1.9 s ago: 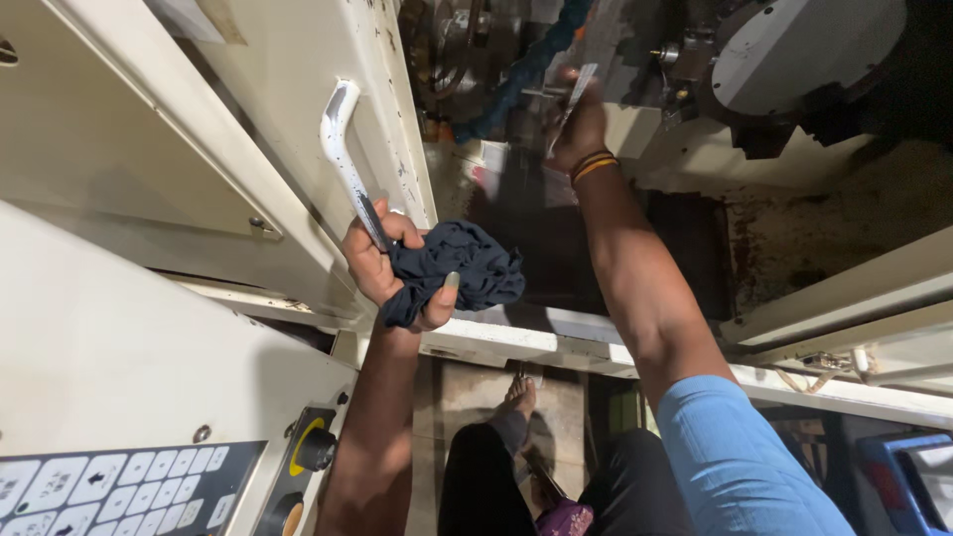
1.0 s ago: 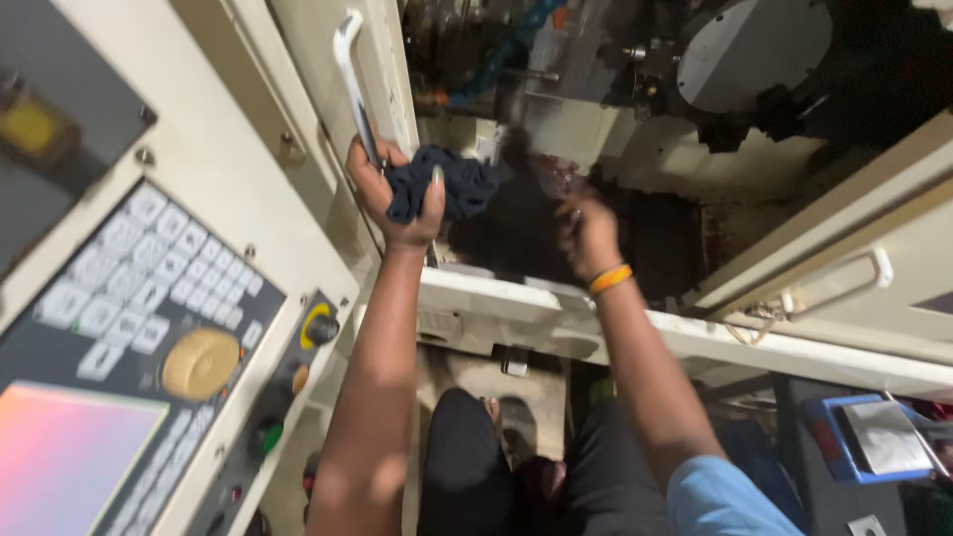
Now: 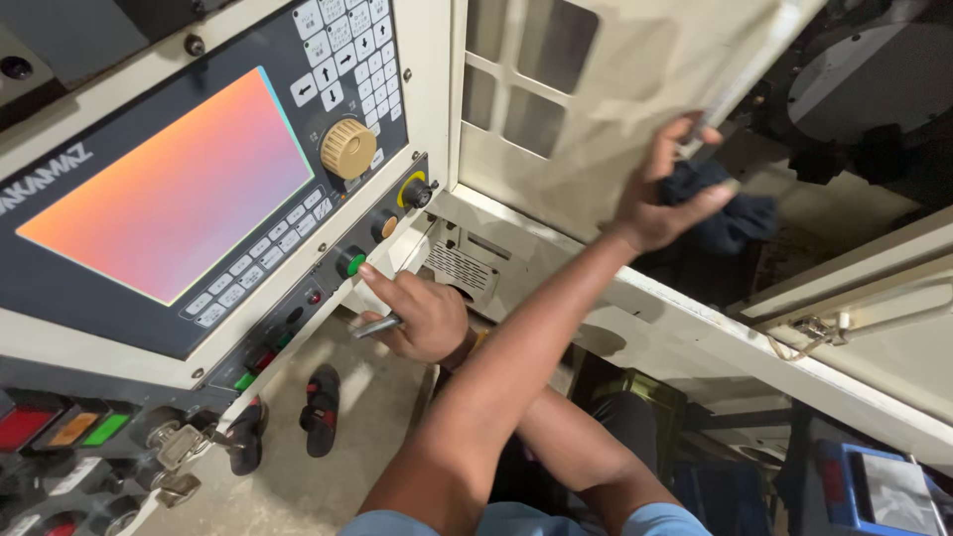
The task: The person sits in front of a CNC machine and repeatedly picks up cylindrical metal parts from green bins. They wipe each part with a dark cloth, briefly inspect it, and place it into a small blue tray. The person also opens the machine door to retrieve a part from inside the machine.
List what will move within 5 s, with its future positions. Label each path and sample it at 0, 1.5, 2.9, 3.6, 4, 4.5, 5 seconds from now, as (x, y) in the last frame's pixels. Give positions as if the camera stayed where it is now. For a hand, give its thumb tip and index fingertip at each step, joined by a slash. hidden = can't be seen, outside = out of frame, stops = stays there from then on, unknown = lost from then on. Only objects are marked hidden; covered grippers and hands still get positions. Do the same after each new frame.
dark cloth: (721, 211) outside outside (748, 535) outside outside outside
cylindrical metal pin: (377, 326) (655, 431) hidden outside (902, 498) (909, 496) (910, 492)
cream sliding machine door: (603, 104) (738, 175) (762, 213) (874, 239) stops
left hand: (722, 194)/(700, 122) (912, 354)/outside (916, 428)/outside (691, 496)/(697, 495) (685, 515)/(688, 518) (682, 509)/(686, 514) (680, 506)/(684, 512)
right hand: (374, 322)/(366, 268) (645, 444)/(655, 428) (598, 452)/(599, 434) outside (890, 492)/(906, 491) (877, 483)/(892, 493) (881, 479)/(895, 488)

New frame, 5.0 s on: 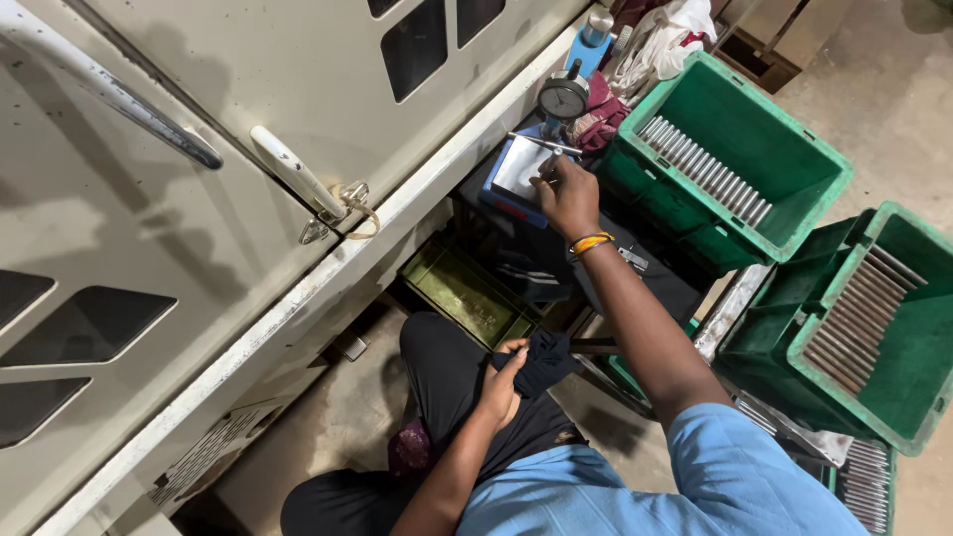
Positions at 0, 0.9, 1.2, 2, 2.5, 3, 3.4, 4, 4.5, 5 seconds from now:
dark cloth: (542, 362) (542, 365) (535, 367) (530, 374) (548, 382) (537, 399) stops
cylindrical metal pin: (552, 164) (550, 152) (608, 145) (638, 252) (613, 288) (558, 304) (530, 336) (516, 339) stops
dark slotted metal gauge: (633, 261) hidden hidden (632, 272) (621, 319) (544, 347) (520, 332) (520, 339) (520, 350) (519, 352)
left hand: (522, 351)/(530, 344) (523, 354)/(530, 345) (509, 359)/(516, 343) (505, 333)/(510, 328) (533, 331)/(534, 333) (515, 322)/(530, 331) (498, 315)/(516, 323) (503, 319)/(522, 324) (503, 321)/(523, 334) (496, 317)/(519, 329)
right hand: (537, 180)/(546, 174) (536, 157)/(546, 146) (588, 163)/(591, 161) (622, 284)/(646, 251) (605, 304)/(617, 298) (554, 319)/(559, 328) (546, 348)/(551, 341) (541, 349)/(541, 340) stops

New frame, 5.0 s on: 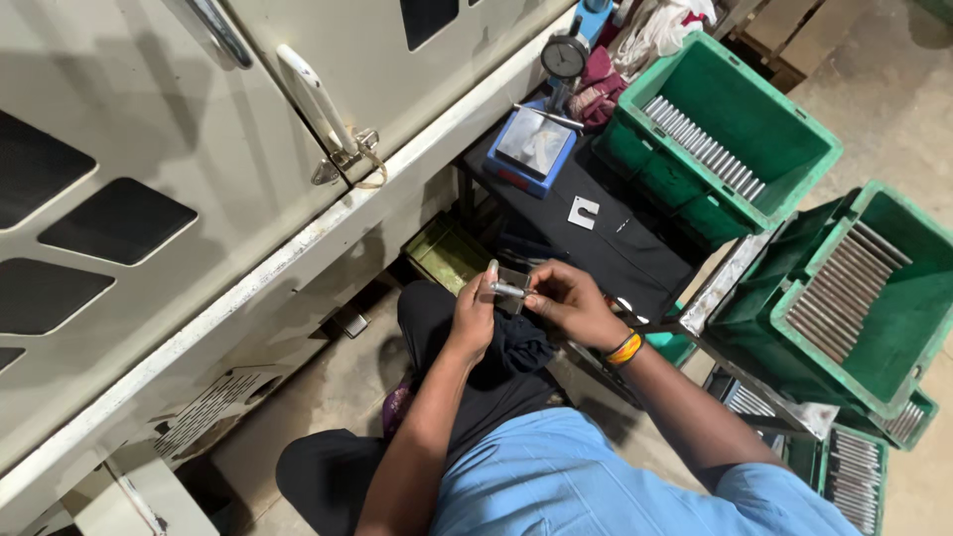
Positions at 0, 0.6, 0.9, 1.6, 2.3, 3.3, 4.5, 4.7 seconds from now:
cylindrical metal pin: (509, 290) (506, 298) (510, 302) (495, 294) (490, 289) (557, 262) (587, 189) (592, 194)
dark slotted metal gauge: (509, 289) (513, 285) (513, 286) (493, 284) (492, 284) (549, 285) hidden hidden
left hand: (489, 270)/(511, 284) (492, 265)/(513, 290) (491, 267)/(510, 292) (477, 262)/(492, 287) (476, 265)/(499, 286) (528, 275)/(525, 291) (540, 308)/(539, 319) (538, 305)/(536, 314)
right hand: (527, 300)/(527, 292) (506, 318)/(509, 299) (504, 317)/(505, 307) (510, 303)/(511, 287) (507, 298)/(511, 295) (553, 276)/(564, 289) (581, 226)/(598, 202) (584, 214)/(599, 210)

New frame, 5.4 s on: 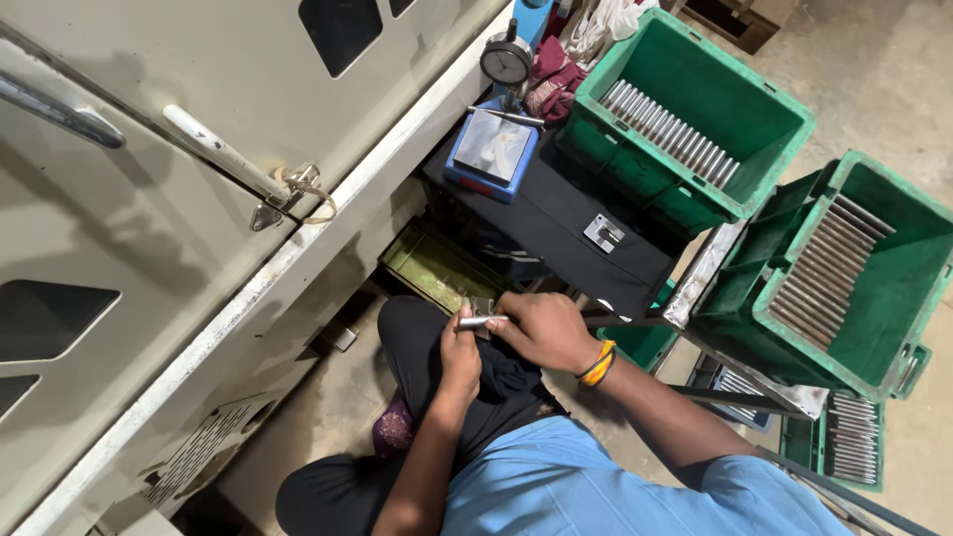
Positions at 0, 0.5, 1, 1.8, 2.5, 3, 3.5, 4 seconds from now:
dark cloth: (511, 374) (511, 374) (511, 374) (511, 374) (511, 374) (465, 407) (423, 416) (341, 419)
cylindrical metal pin: (481, 320) (478, 319) (476, 325) (500, 308) (576, 170) (652, 54) hidden hidden
silver U-shaped gauge: (481, 314) (480, 320) (482, 328) (480, 320) (559, 205) stops
left hand: (465, 310)/(485, 312) (467, 311)/(487, 315) (467, 321)/(483, 332) (462, 313)/(475, 317) (460, 326)/(470, 316) (419, 359)/(440, 343) (380, 381)/(400, 369) (340, 410)/(349, 393)
right hand: (490, 325)/(507, 319) (491, 321)/(496, 332) (489, 330)/(492, 344) (489, 326)/(498, 323) (575, 184)/(586, 181) (627, 65)/(660, 41) (635, 65)/(638, 54) (416, 345)/(396, 342)

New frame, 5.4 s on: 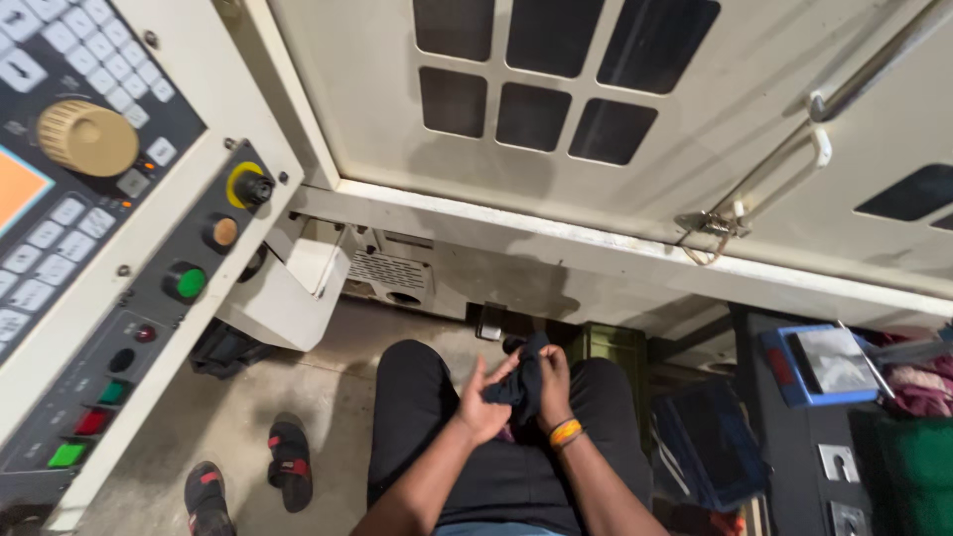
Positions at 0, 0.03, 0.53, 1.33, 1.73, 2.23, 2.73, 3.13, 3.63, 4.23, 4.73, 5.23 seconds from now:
dark cloth: (520, 380) (516, 382) (503, 373) (496, 369) (509, 368) (516, 376) (521, 395) (506, 376) (519, 385) (516, 387) (503, 365) (506, 365)
left hand: (482, 357)/(523, 353) (485, 357)/(522, 352) (500, 353)/(504, 351) (492, 355)/(489, 352) (490, 346)/(503, 349) (500, 356)/(513, 360) (531, 393)/(519, 375) (494, 351)/(511, 355) (502, 359)/(521, 355) (504, 354)/(510, 353) (501, 346)/(517, 344) (499, 347)/(513, 341)
right hand: (537, 349)/(534, 348) (532, 354)/(531, 348) (501, 375)/(501, 364) (487, 398)/(497, 394) (488, 388)/(502, 336) (497, 386)/(504, 344) (552, 350)/(542, 336) (519, 376)/(522, 335) (538, 349)/(549, 319) (525, 361)/(523, 358) (513, 361)/(514, 344) (513, 362)/(518, 335)

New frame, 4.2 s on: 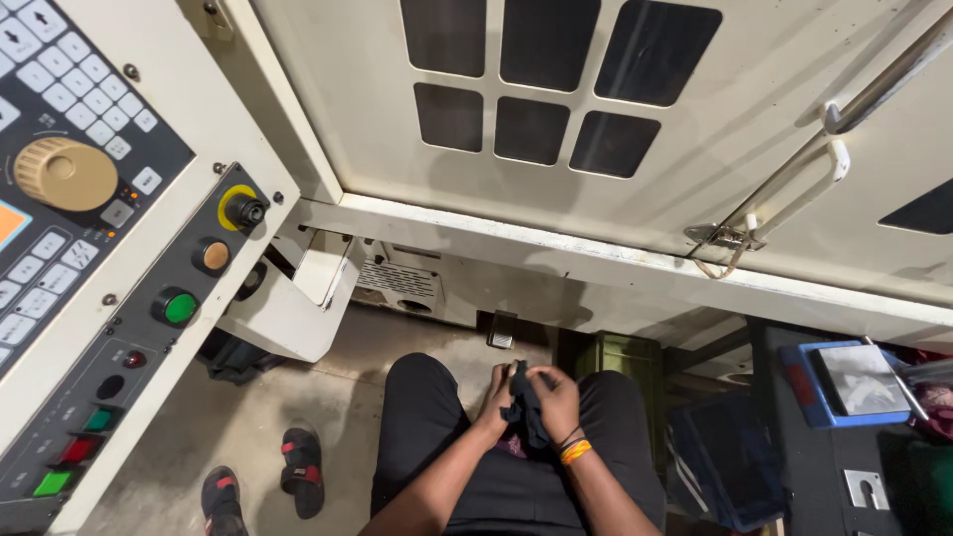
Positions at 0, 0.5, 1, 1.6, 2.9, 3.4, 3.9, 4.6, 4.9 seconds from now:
dark cloth: (523, 404) (508, 381) (512, 381) (506, 383) (512, 382) (511, 387) stops
right hand: (533, 375)/(530, 373) (520, 376)/(521, 358) (520, 377)/(526, 349) (523, 375)/(525, 356) (514, 376)/(503, 372) (517, 384)/(511, 379) stops

